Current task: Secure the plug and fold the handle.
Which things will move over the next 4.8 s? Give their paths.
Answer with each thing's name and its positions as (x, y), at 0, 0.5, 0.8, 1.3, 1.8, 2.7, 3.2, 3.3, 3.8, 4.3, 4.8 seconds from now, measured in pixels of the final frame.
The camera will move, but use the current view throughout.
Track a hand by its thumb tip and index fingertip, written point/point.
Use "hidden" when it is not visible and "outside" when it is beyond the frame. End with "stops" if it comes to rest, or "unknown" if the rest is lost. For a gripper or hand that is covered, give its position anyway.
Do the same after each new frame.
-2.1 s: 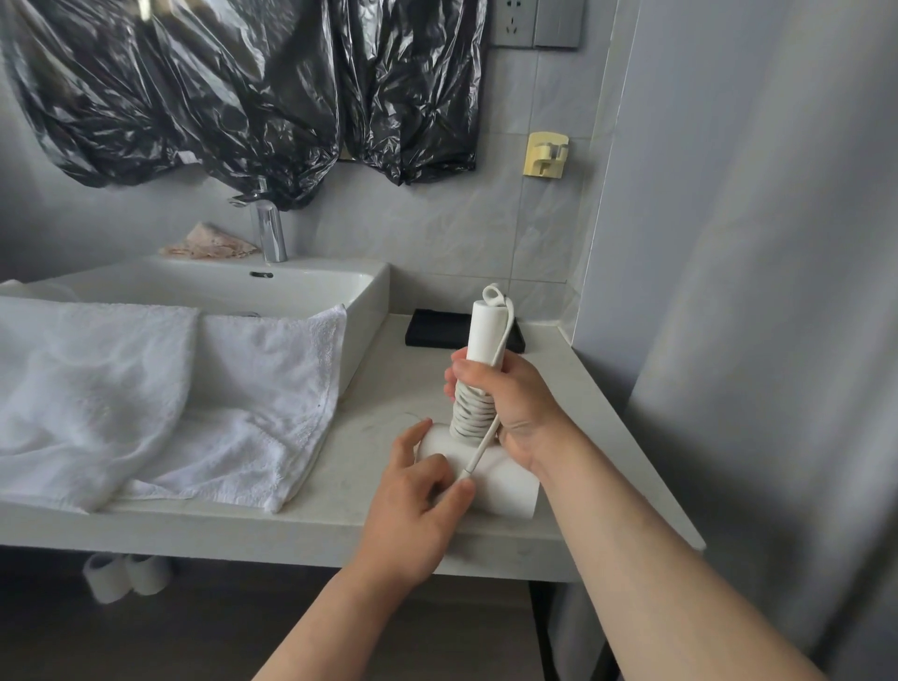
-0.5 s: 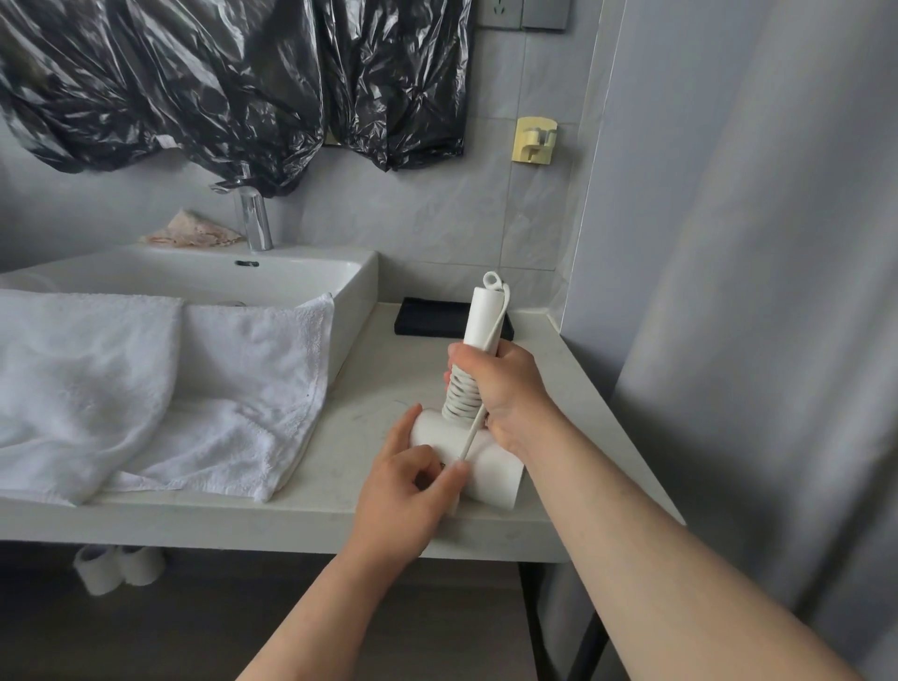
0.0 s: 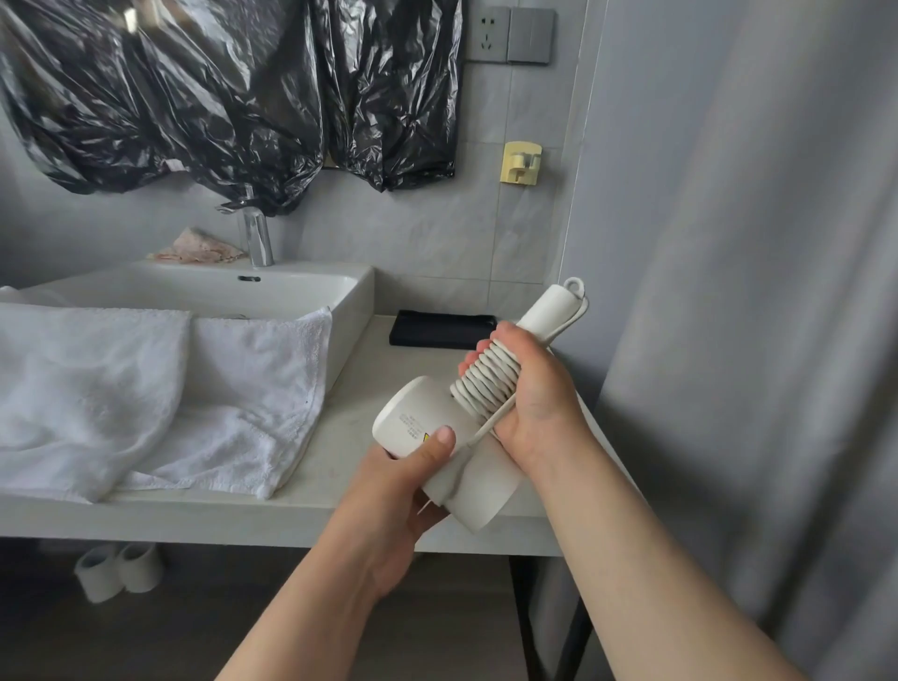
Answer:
white hair dryer with wrapped cord: (476, 403) (515, 410) (503, 412) (488, 419) (458, 376) (425, 382) (439, 405) (445, 398) (438, 322) (428, 192) (260, 142)
left hand: (471, 442)/(459, 427) (472, 442)/(486, 433) (477, 452)/(472, 427) (478, 456)/(464, 429) (398, 404)/(430, 399) (388, 406)/(418, 418) (415, 445)/(427, 435) (430, 431)/(436, 426) (430, 329)/(438, 331) (417, 181)/(434, 198) (254, 144)/(264, 163)
right hand: (488, 324)/(491, 338) (558, 355)/(523, 326) (524, 358)/(514, 329) (491, 348)/(496, 351) (449, 376)/(447, 356) (501, 397)/(471, 412) (507, 421)/(485, 422) (507, 412)/(486, 415) (474, 334)/(464, 343) (481, 211)/(467, 220) (334, 157)/(305, 166)

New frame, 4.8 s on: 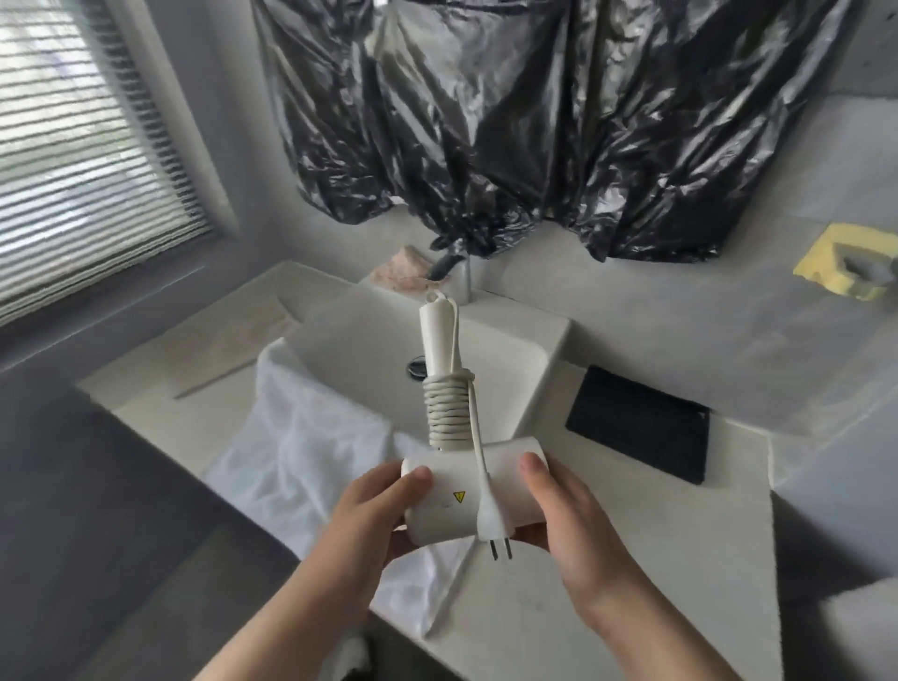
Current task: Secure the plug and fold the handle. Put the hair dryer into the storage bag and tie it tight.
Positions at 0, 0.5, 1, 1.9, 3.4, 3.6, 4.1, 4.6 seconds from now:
white hair dryer with wrapped cord: (452, 437) outside outside (12, 146) (106, 219) (107, 220) (86, 224) (72, 224)
beige drawstring storage bag: (224, 347) (224, 347) (224, 347) (224, 347) (247, 328) (266, 338) (258, 324) (248, 298)
left hand: (441, 484)/(450, 478) (161, 402)/(194, 399) (65, 352)/(102, 360) (164, 306)/(182, 314) (232, 370)/(251, 360) (228, 373)/(249, 358) (232, 336)/(231, 346) (236, 292)/(217, 297)
right hand: (526, 456)/(493, 455) (261, 375)/(245, 377) (146, 323)/(148, 332) (191, 276)/(209, 299) (233, 310)/(236, 318) (233, 310)/(236, 318) (213, 327)/(220, 340) (196, 349)/(192, 362)

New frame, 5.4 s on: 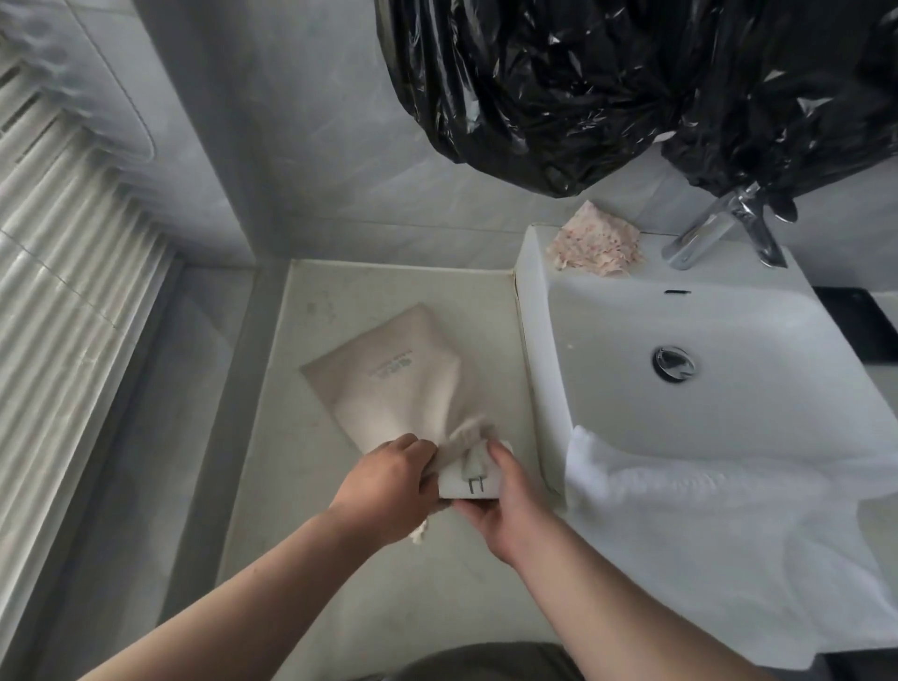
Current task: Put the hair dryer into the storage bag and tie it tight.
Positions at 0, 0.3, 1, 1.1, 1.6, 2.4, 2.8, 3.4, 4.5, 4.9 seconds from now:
white hair dryer with wrapped cord: (469, 475) (459, 465) (454, 447) (454, 447) (454, 447) (454, 447) (454, 447) hidden hidden hidden
beige drawstring storage bag: (403, 392) (399, 389) (398, 401) (398, 401) (398, 401) (435, 399) (428, 397) (418, 399) stops
left hand: (431, 474)/(418, 475) (433, 475)/(415, 475) (391, 487)/(391, 513) (400, 489)/(398, 505) (395, 490)/(394, 497) (371, 476)/(380, 462) (380, 459)/(374, 457) (360, 486)/(361, 483) (405, 435)/(387, 445) (408, 432)/(401, 446)
right hand: (481, 441)/(464, 452) (458, 436)/(439, 456) (476, 446)/(471, 437) (472, 448)/(470, 448) (469, 450)/(466, 450) (521, 498)/(515, 503) (449, 494)/(491, 449) (460, 474)/(473, 435) (451, 445)/(459, 463) (448, 426)/(445, 439)

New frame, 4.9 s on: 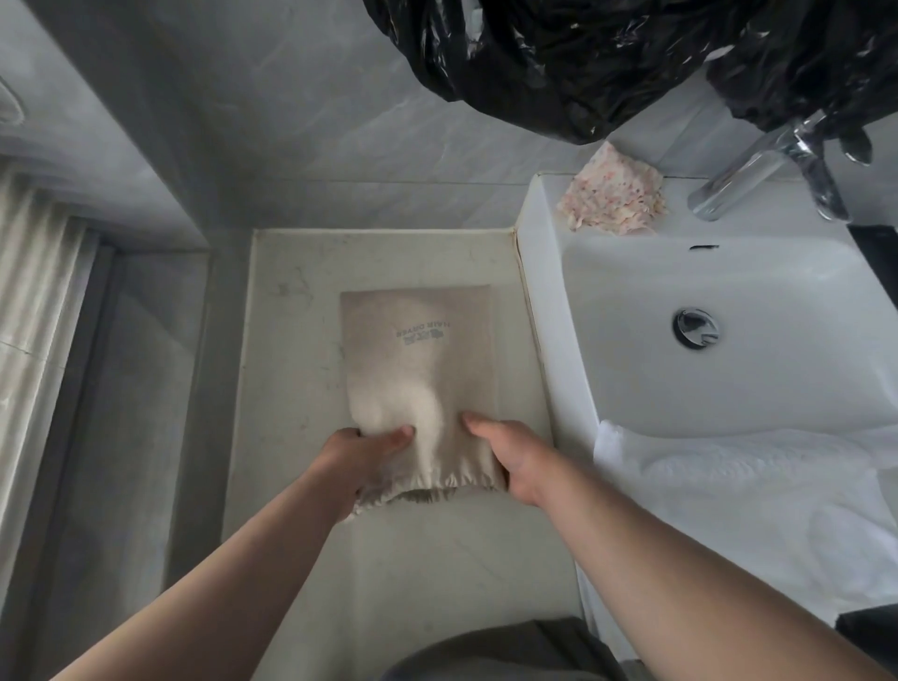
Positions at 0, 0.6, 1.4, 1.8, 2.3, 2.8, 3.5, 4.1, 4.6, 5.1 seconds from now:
beige drawstring storage bag: (422, 389) (422, 375) (430, 406) (433, 410) (428, 408) (427, 408) (424, 405) (426, 398) (426, 399) (429, 429)
left hand: (411, 434)/(403, 446) (412, 420)/(406, 437) (382, 499)/(367, 498) (352, 499)/(341, 537) (313, 497)/(293, 494) (366, 511)/(355, 534) (314, 488)/(292, 521) (295, 474)/(290, 502) (393, 483)/(385, 506) (454, 556)/(451, 573)
right hand: (455, 421)/(452, 433) (449, 417)/(455, 425) (503, 483)/(508, 496) (527, 514)/(521, 524) (553, 521)/(538, 533) (491, 507)/(499, 534) (517, 487)/(518, 508) (545, 492)/(546, 520) (507, 515)/(495, 522) (483, 514)/(470, 503)

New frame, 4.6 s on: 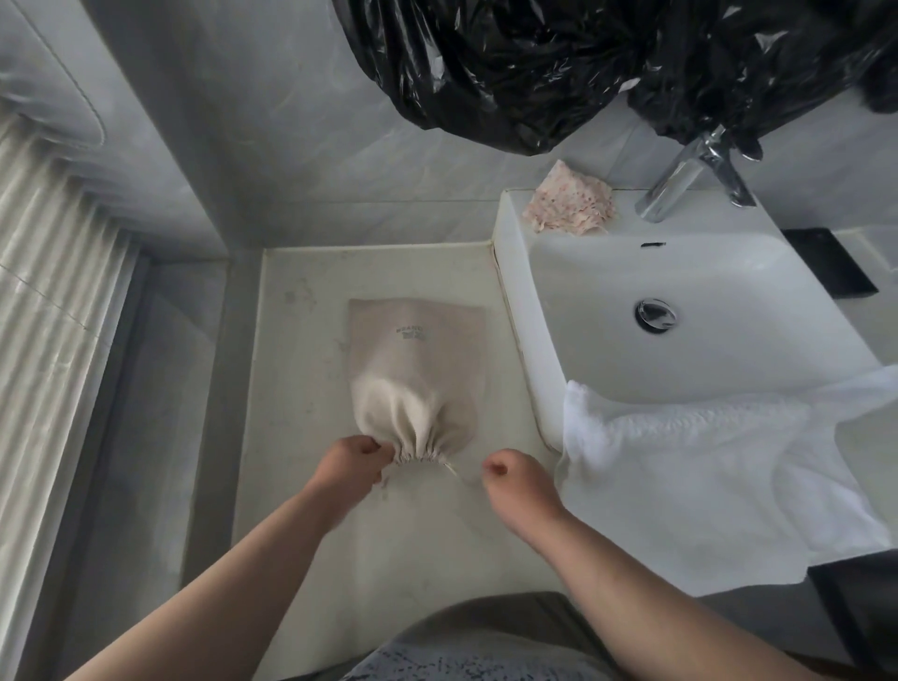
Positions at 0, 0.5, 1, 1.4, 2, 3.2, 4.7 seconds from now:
beige drawstring storage bag: (417, 375) (420, 402) (454, 437) (451, 438) (432, 441) outside outside
left hand: (389, 452)/(383, 469) (445, 509)/(443, 522) (375, 417)/(355, 413) (389, 394)/(380, 404) (352, 408)/(348, 412) (794, 613)/(800, 614) outside
right hand: (492, 473)/(482, 481) (472, 478)/(460, 469) (526, 429)/(529, 449) (506, 433)/(525, 437) (507, 454)/(495, 436) outside outside

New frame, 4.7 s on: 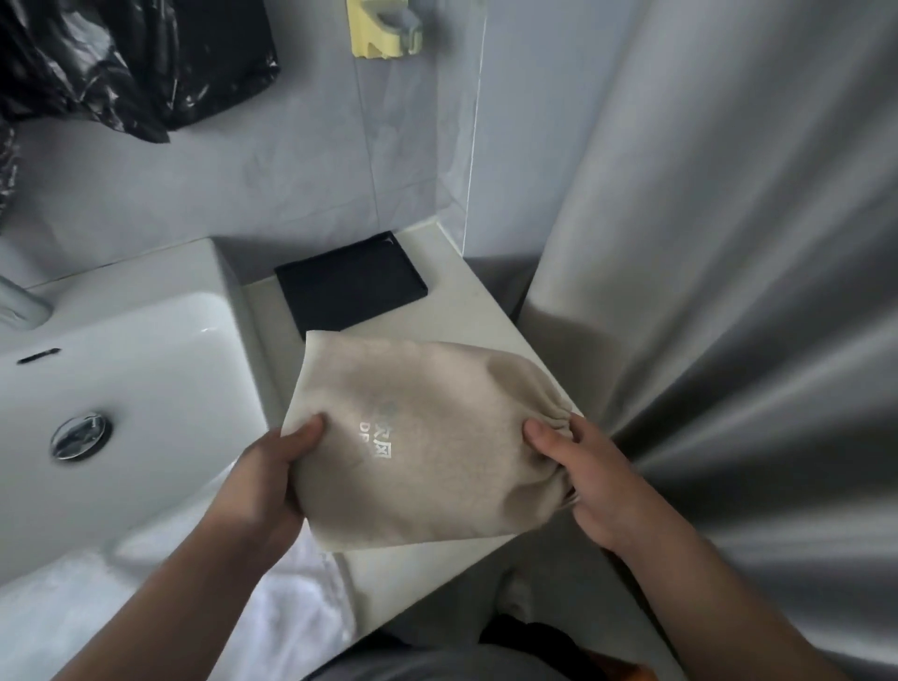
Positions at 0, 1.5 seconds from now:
beige drawstring storage bag: (424, 441) (372, 268)
left hand: (323, 419)/(347, 419) (314, 281)/(316, 290)
right hand: (520, 423)/(515, 409) (414, 230)/(419, 232)

